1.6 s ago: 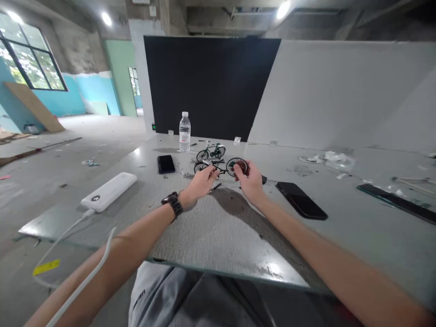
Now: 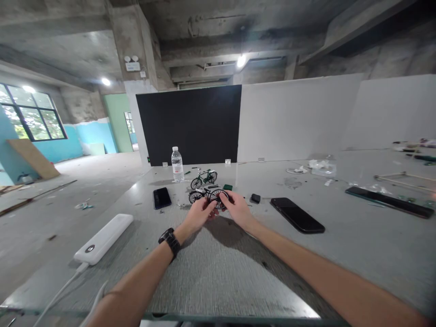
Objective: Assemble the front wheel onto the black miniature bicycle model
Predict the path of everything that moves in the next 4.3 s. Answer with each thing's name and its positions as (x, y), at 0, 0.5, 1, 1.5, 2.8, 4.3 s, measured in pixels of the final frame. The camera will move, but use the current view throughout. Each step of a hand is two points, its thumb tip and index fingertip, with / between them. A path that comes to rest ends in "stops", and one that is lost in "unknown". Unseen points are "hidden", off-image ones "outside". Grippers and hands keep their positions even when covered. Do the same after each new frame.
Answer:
right hand: (217, 192)/(218, 200) (217, 192)/(216, 200) (233, 193)/(233, 195) (235, 204)/(235, 205) (233, 204)/(234, 209) (245, 213)/(240, 216)

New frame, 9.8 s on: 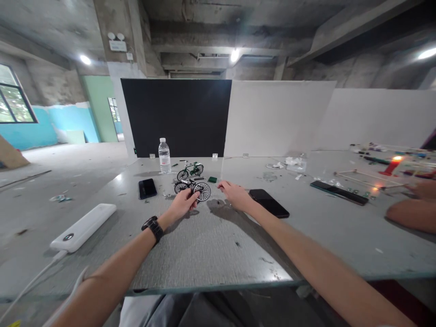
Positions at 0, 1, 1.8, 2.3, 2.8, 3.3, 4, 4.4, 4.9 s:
black spoked miniature wheel: (202, 192) (202, 192) (203, 192) (207, 211) (213, 217) (211, 216) (205, 206) (208, 195) (205, 196)
black miniature fork with handlebar: (192, 188) (192, 188) (193, 188) (197, 192) (204, 202) (202, 202) (200, 197) (193, 191) (195, 195)
left hand: (202, 191)/(195, 202) (202, 191)/(194, 201) (201, 191)/(195, 199) (202, 193)/(197, 201) (215, 221)/(205, 210) (212, 217)/(204, 208) (207, 215)/(200, 204) (204, 192)/(198, 200) (209, 198)/(204, 204)
right hand: (224, 190)/(218, 189) (219, 182)/(216, 186) (212, 190)/(212, 193) (207, 196)/(210, 197) (208, 195)/(211, 197) (209, 196)/(212, 198) (207, 198)/(211, 199) (212, 188)/(215, 190) (210, 189)/(212, 189)

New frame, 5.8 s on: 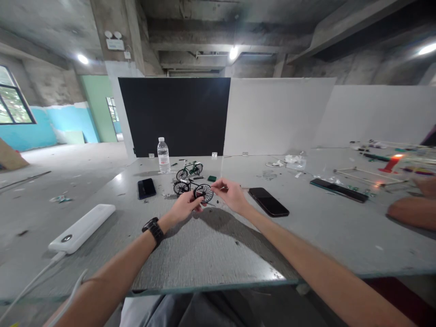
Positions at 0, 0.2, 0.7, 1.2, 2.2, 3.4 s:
right hand: (210, 187)/(211, 188) (212, 185)/(212, 187) (207, 193)/(207, 196) (208, 191)/(209, 194) (205, 196)/(203, 198) (204, 197)/(202, 198)

